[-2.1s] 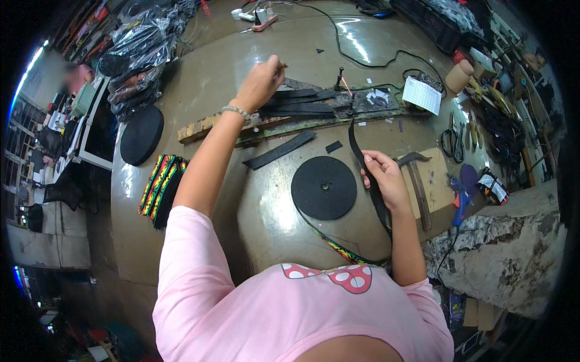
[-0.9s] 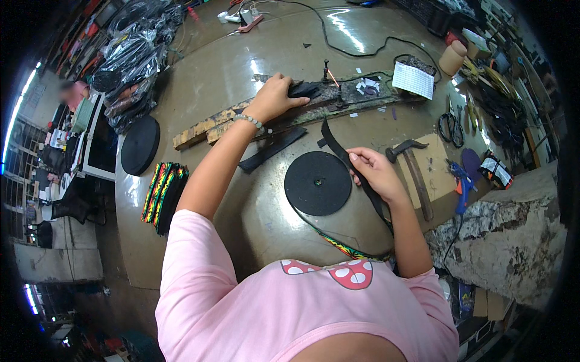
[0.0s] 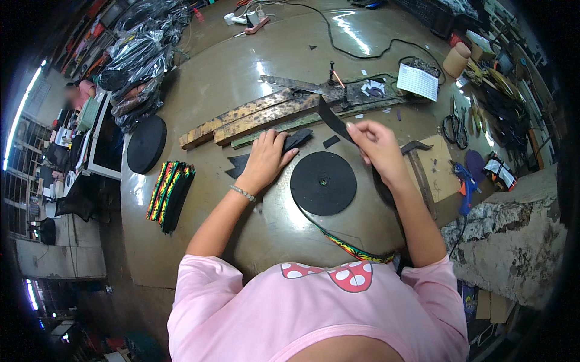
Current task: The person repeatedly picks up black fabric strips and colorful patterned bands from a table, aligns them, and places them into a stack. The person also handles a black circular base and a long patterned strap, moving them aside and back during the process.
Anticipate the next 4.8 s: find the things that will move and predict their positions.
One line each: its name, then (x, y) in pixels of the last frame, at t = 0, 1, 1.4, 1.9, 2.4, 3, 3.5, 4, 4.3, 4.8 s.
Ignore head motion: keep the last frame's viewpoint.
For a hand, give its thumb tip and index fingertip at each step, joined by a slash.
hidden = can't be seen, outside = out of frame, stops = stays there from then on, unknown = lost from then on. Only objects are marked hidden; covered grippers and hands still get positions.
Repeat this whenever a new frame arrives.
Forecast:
long black webbing strap with patterned side: (343, 129) (325, 74) (326, 85) (321, 83) (314, 101) (328, 83) (327, 83) (410, 109) (372, 122) (363, 110)
bunch of cut webbing strips: (272, 151) (291, 147) stops
bunch of cut webbing strips: hidden hidden hidden hidden (288, 89) (309, 93) (310, 93) (316, 89) (306, 90) (306, 100)
left hand: (296, 152)/(285, 135) (284, 81)/(266, 89) (284, 81)/(263, 87) (285, 82)/(265, 84) (281, 81)/(258, 75) (285, 82)/(258, 74) (284, 83)/(258, 74) (287, 81)/(261, 74) (281, 86)/(260, 71) (286, 82)/(260, 73)
right hand: (350, 128)/(349, 134) (343, 71)/(358, 77) (356, 88)/(363, 95) (364, 79)/(373, 83) (290, 79)/(295, 77) (358, 83)/(363, 92) (361, 88)/(365, 95) (370, 76)/(379, 77) (302, 57)/(311, 57) (308, 72)/(322, 70)

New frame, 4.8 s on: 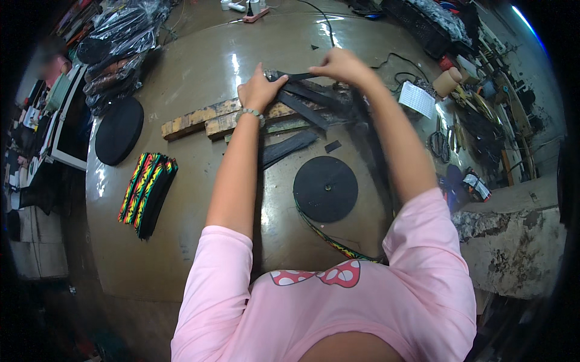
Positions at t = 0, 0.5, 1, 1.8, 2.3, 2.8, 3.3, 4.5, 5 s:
long black webbing strap with patterned side: (362, 118) (331, 86) (328, 87) (338, 139) (338, 74) (330, 86) (330, 87) (378, 163) (381, 138)
bunch of cut webbing strips: (304, 100) (307, 102) (307, 101) (296, 102) (306, 107) (305, 107) (305, 106) (303, 105) (291, 91)
left hand: (287, 78)/(258, 64) (287, 78)/(256, 64) (288, 78)/(257, 65) (285, 81)/(258, 64) (285, 78)/(257, 65) (284, 78)/(255, 64) (284, 78)/(254, 63) (283, 115)/(300, 92) (277, 107)/(272, 98)
right hand: (315, 72)/(328, 72) (362, 98)/(367, 106) (360, 99)/(367, 106) (294, 76)/(296, 75) (358, 72)/(366, 82) (361, 97)/(363, 106) (358, 99)/(360, 109) (376, 136)/(376, 136) (364, 133)/(362, 126)

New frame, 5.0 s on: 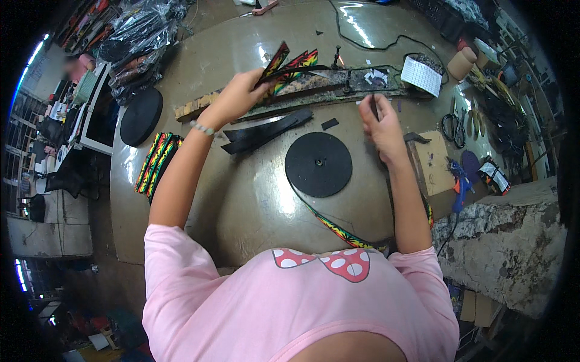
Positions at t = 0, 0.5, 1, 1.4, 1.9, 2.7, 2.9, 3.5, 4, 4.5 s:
long black webbing strap with patterned side: (375, 113) (363, 75) (333, 102) (335, 99) (334, 134) (297, 189) (248, 168) (360, 200) (256, 159) (245, 144)
bunch of cut webbing strips: (266, 132) (266, 132) (266, 132) (266, 132) (266, 132) (263, 133) (252, 146) (270, 134) (243, 169) (235, 169)
bunch of cut webbing strips: (285, 72) (286, 123) (293, 118) (298, 137) (293, 150) (268, 198) (266, 199) (261, 201) hidden hidden
left hand: (271, 87)/(268, 80) (281, 129)/(287, 122) (296, 124)/(303, 114) (282, 131)/(304, 137) (299, 164)/(289, 158) (257, 134)/(258, 126) (236, 151)/(238, 144) (268, 145)/(266, 135) (243, 167)/(240, 162) (235, 182)/(221, 158)
right hand: (355, 108)/(356, 102) (342, 74)/(347, 78) (303, 102)/(311, 102) (302, 115)/(307, 115) (317, 146)/(307, 120) (315, 185)/(292, 178) (270, 171)/(256, 166) (308, 198)/(287, 187) (266, 166)/(260, 156) (256, 168)/(250, 132)

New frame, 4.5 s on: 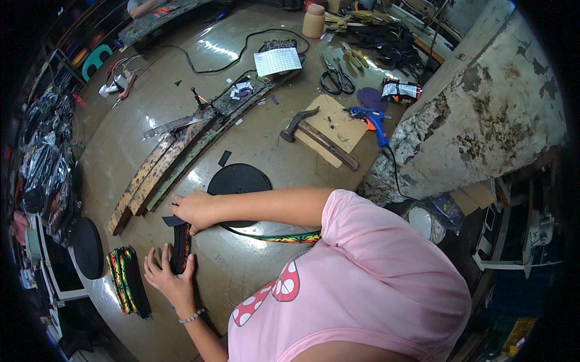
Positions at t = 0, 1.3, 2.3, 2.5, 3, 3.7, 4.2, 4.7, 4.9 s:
long black webbing strap with patterned side: (174, 221) (207, 225) (198, 242) (191, 226) (159, 160) (200, 160) (218, 140) (193, 106) (197, 103)
bunch of cut webbing strips: (179, 246) (164, 281) (142, 287) stops
left hand: (187, 256)/(163, 245) (167, 292)/(164, 295) (148, 297)/(134, 316) (144, 300)/(127, 318) (144, 161)/(151, 149) (120, 151)/(117, 147) (171, 144)/(175, 142) (163, 124)/(161, 139) (165, 128)/(161, 143)
right hand: (195, 234)/(171, 208) (165, 257)/(165, 242) (135, 264)/(133, 238) (118, 230)/(135, 222) (166, 175)/(160, 169) (268, 167)/(246, 144) (263, 139)/(265, 144) (207, 90)/(224, 95) (204, 88)/(217, 93)

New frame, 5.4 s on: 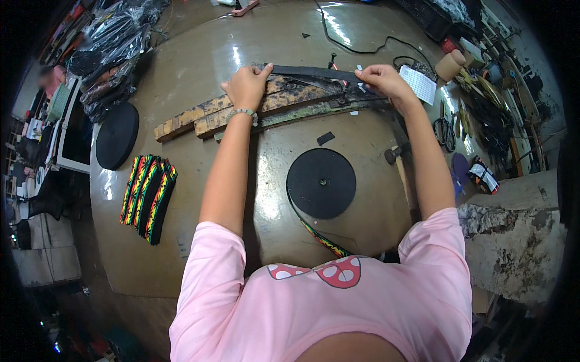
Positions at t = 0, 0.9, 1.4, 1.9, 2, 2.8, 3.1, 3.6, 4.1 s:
long black webbing strap with patterned side: (326, 73) (362, 60) (332, 125) (324, 76) (322, 75) (399, 126) (332, 116) (323, 59) (322, 74)
bunch of cut webbing strips: hidden (293, 72) (284, 80) (305, 84) (305, 85) (305, 78) (297, 95) stops
right hand: (354, 71)/(362, 83) (358, 62)/(366, 69) (281, 66)/(287, 66) (358, 81)/(364, 92) (358, 83)/(365, 95) (366, 73)/(378, 78) (282, 60)/(288, 59) (327, 56)/(342, 58) (355, 82)/(362, 92)

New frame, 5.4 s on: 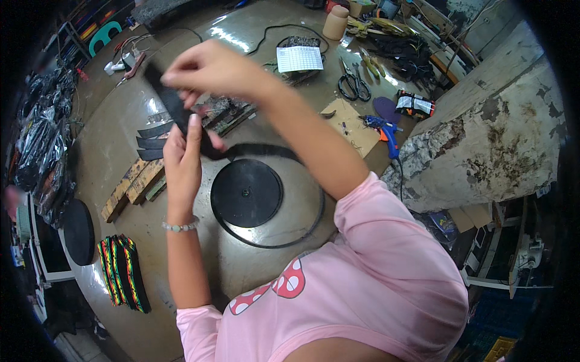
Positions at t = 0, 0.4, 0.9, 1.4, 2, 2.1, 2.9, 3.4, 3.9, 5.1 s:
long black webbing strap with patterned side: (207, 145) (175, 180) (135, 203) (125, 209) (127, 207) (128, 208) (139, 204) (154, 205) (210, 137) (217, 88)
small metal hand tool: (370, 67) (370, 67) (357, 56) (215, 95) (217, 93) (218, 93) (206, 93) (341, 52) hidden hidden
left hand: (188, 121)/(200, 117) (105, 165)/(133, 141) (70, 196)/(93, 164) (61, 212)/(71, 174) (60, 211)/(72, 173) (58, 211)/(66, 176) (51, 201)/(67, 171) (72, 190)/(81, 164) outside (173, 111)/(149, 115)
right hand: (190, 66)/(187, 70) (359, 80)/(367, 80) (370, 58)/(373, 60) (247, 74)/(246, 73) (253, 67)/(250, 71) (252, 73)/(253, 78) (238, 72)/(243, 75) (355, 54)/(358, 54) (209, 11)/(176, 45) (229, 73)/(240, 78)

